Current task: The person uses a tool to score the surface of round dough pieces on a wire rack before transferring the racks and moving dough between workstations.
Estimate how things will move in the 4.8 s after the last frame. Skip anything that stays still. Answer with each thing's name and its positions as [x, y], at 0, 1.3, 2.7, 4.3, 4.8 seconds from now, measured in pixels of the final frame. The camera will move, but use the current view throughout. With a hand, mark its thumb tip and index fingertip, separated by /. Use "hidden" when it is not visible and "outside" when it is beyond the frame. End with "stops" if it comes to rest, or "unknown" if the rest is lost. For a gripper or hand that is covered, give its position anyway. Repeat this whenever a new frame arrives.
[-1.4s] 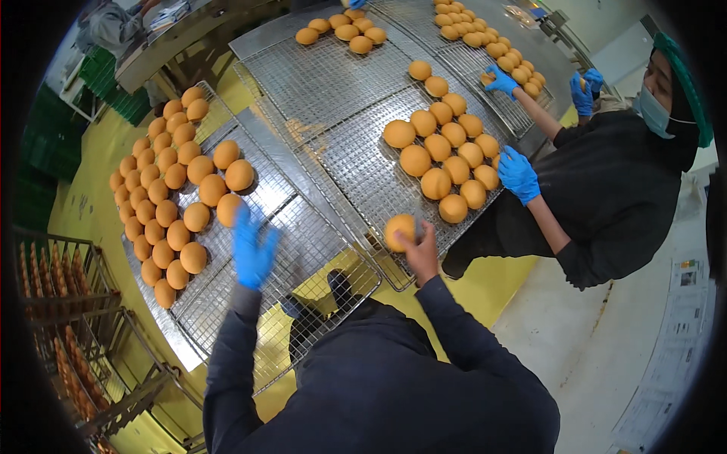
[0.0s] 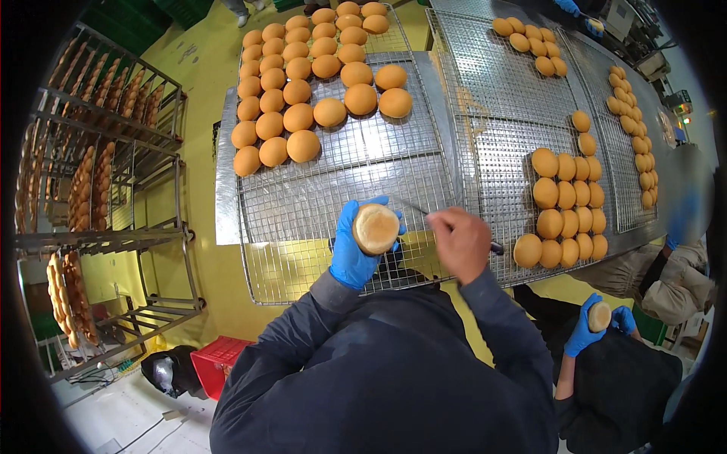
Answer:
small knife with black handle: [445, 222] [529, 206] [426, 249] [427, 247] [446, 235]
round golden bun: [376, 228] [517, 212] [527, 217] stops
round golden bun: [303, 145] [304, 144] [383, 229] [522, 185] [522, 185]
round golden bun: [273, 151] [273, 151] [273, 151] [391, 232] [389, 236]
left hand: [349, 205]/[384, 201] [313, 148]/[303, 127] [360, 203]/[396, 204] [360, 200]/[403, 207] [361, 203]/[405, 209]
right hand: [432, 224]/[433, 227] [521, 211]/[532, 202] [437, 241]/[439, 244] [444, 231]/[442, 233] [454, 228]/[455, 232]

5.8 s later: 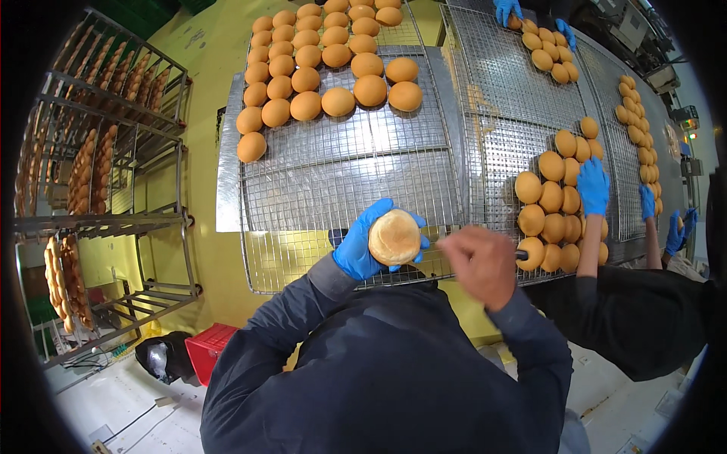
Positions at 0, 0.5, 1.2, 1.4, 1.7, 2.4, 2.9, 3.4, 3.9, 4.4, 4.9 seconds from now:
small knife with black handle: [445, 243] [437, 218] [525, 149] [533, 160] [428, 227] [450, 205] [458, 216] [461, 235] [465, 236] [441, 258] [510, 265]
round golden bun: [394, 237] [420, 216] [522, 157] [530, 158] stops
round golden bun: [251, 146] [251, 146] [247, 144] [257, 149] [342, 188] [397, 215] [400, 220] [406, 238] [406, 232] [405, 224] [495, 259]
left hand: [379, 198]/[419, 224] [397, 206]/[406, 194] [264, 151]/[249, 130] [269, 156]/[253, 133] [329, 182]/[334, 166] [371, 187]/[402, 186] [380, 187]/[408, 192] [398, 203]/[418, 214] [391, 199]/[420, 213] [393, 210]/[408, 200] [443, 245]/[450, 223]
right hand: [450, 236]/[453, 240] [419, 226]/[436, 207] [523, 154]/[533, 144] [524, 168]/[527, 160] [431, 242]/[422, 234] [441, 224]/[437, 227] [457, 225]/[459, 233] [463, 234]/[471, 241] [472, 229]/[470, 233] [457, 252]/[454, 254] [486, 259]/[496, 254]

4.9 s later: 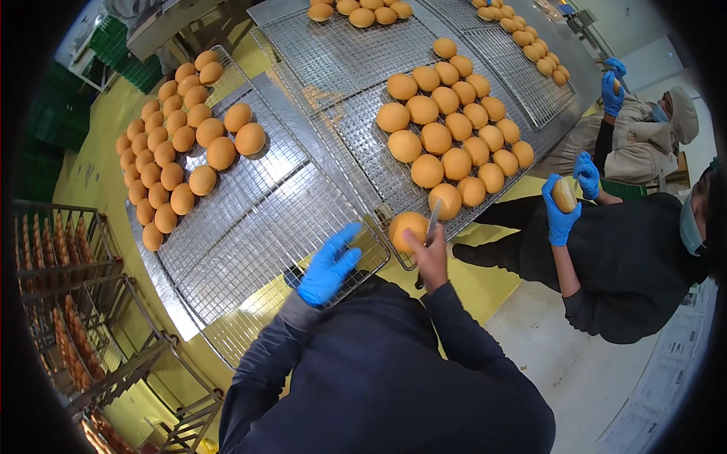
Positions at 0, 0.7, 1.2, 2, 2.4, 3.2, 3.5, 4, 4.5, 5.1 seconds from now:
small knife with black handle: [433, 225] [405, 277] [332, 257] [348, 221] [468, 177] [454, 213] [409, 228] [338, 248] [340, 262] [389, 170]
round golden bun: [408, 232] [424, 230] stops
round golden bun: [250, 138] [280, 168] [296, 249] [293, 255] [368, 206] [406, 198] stops
round golden bun: [222, 153] [222, 153] [222, 153] [222, 153] [222, 153] [226, 158] [266, 223] [284, 257] [273, 253] [289, 269]
left hand: [351, 249]/[349, 224] [293, 175]/[277, 147] [259, 236]/[292, 218] [260, 240]/[296, 225] [383, 208]/[368, 181] [249, 155]/[235, 135] [267, 211]/[267, 193] [253, 244]/[282, 224] [242, 241]/[272, 220] [262, 236]/[307, 237]
right hand: [404, 234]/[414, 222] [399, 287]/[397, 280] [352, 245]/[354, 245] [359, 232]/[363, 232] [474, 186]/[468, 190] [447, 233]/[448, 230] [408, 230]/[404, 229] [339, 243]/[338, 243] [347, 254]/[349, 253] [397, 182]/[398, 181]

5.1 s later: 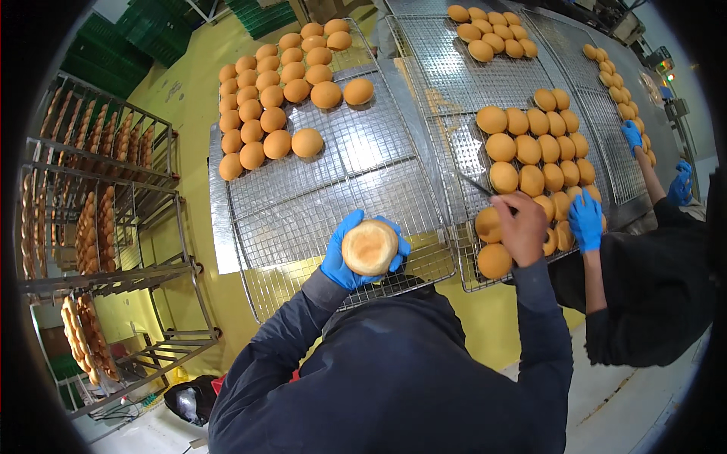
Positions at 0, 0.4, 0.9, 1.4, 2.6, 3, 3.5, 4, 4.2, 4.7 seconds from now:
small knife with black handle: [490, 193] [541, 238] [539, 289] [422, 251] [406, 272] [457, 249] [457, 233] [448, 260] [445, 257] [434, 257]
round golden bun: [369, 247] [457, 201] [478, 189] stops
round golden bun: [307, 143] [307, 143] [299, 140] [330, 239] [349, 245] [411, 221] [419, 210] [378, 215] [369, 218] [367, 216]
left hand: [353, 208]/[396, 224] [468, 211]/[463, 180] [324, 139]/[312, 121] [327, 212]/[359, 208] [337, 218]/[375, 219] [393, 195]/[424, 204] [416, 204]/[413, 190] [375, 209]/[365, 186] [369, 214]/[353, 187] [365, 209]/[353, 185]
right hand: [494, 206]/[494, 205] [537, 250]/[530, 250] [536, 294]/[527, 294] [421, 259]/[421, 260] [433, 256]/[431, 255] [473, 248]/[472, 246] [441, 230]/[447, 228] [452, 268]/[449, 269] [449, 269]/[449, 271] [450, 258]/[451, 262]

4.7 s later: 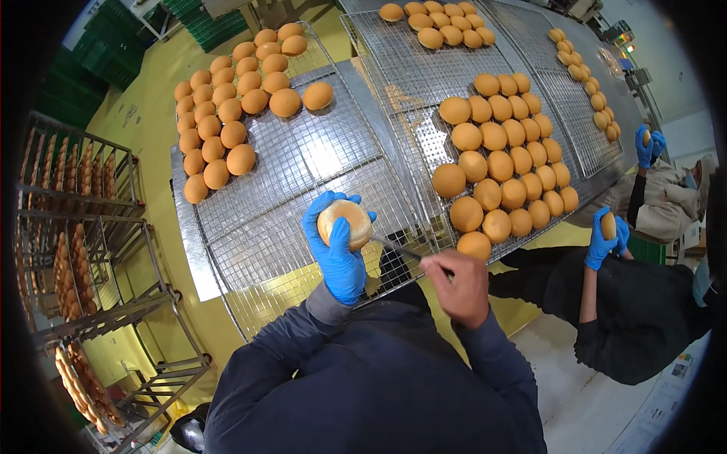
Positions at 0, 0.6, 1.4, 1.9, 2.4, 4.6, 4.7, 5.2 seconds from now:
small knife with black handle: [416, 257] [477, 215] [470, 223] [381, 224] [372, 244] [490, 250] [495, 254] [488, 265]
round golden bun: [344, 226] [397, 173] [442, 151] stops
round golden bun: [241, 159] [241, 159] [248, 166] [293, 236] [314, 256] [430, 122] stops
left hand: [341, 218]/[324, 194] [412, 169]/[396, 150] [270, 167]/[251, 149] [260, 220]/[299, 200] [280, 234]/[319, 217] [428, 158]/[427, 142] [428, 169]/[426, 157] [386, 213]/[388, 203]
right hand: [433, 255]/[434, 258] [482, 228]/[473, 231] [462, 243]/[462, 239] [389, 239]/[387, 238] [377, 256]/[376, 255] [470, 259]/[492, 252] [472, 263]/[492, 257] [470, 268]/[475, 266]

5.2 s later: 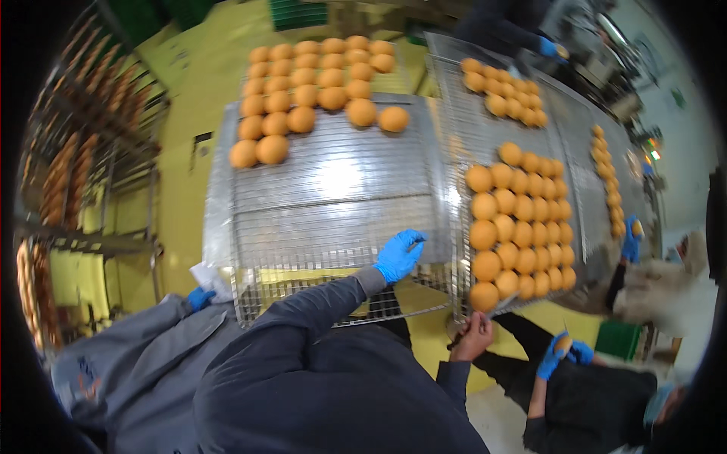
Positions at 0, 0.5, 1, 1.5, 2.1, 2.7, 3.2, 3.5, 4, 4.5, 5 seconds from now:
small knife with black handle: [488, 314] [412, 314] [408, 300] [403, 292] [398, 293] [403, 297] [408, 300] [409, 301] [407, 305] [411, 304] [422, 289]
round golden bun: [271, 150] [272, 152] [303, 173] [357, 231] [356, 230] [356, 230] [356, 229] [362, 229] [359, 230] [354, 222] [340, 248]
round golden bun: [244, 154] [242, 157] [270, 180] [316, 233] [318, 229] [316, 225] [317, 223] [323, 221] [320, 216] [325, 213] [291, 229]
left hand: [417, 245]/[421, 236] [292, 162]/[263, 146] [309, 174]/[291, 162] [363, 236]/[344, 213] [364, 236]/[344, 211] [364, 236]/[344, 212] [365, 237]/[343, 212] [377, 244]/[353, 207] [367, 252]/[349, 213] [365, 235]/[345, 205] [252, 235]/[325, 213]
right hand: [473, 313]/[477, 312] [398, 307]/[399, 295] [394, 304]/[393, 296] [391, 297]/[388, 297] [386, 303]/[385, 300] [391, 304]/[388, 302] [395, 305]/[391, 302] [394, 313]/[392, 305] [393, 317]/[392, 305] [402, 311]/[399, 302] [421, 292]/[414, 286]

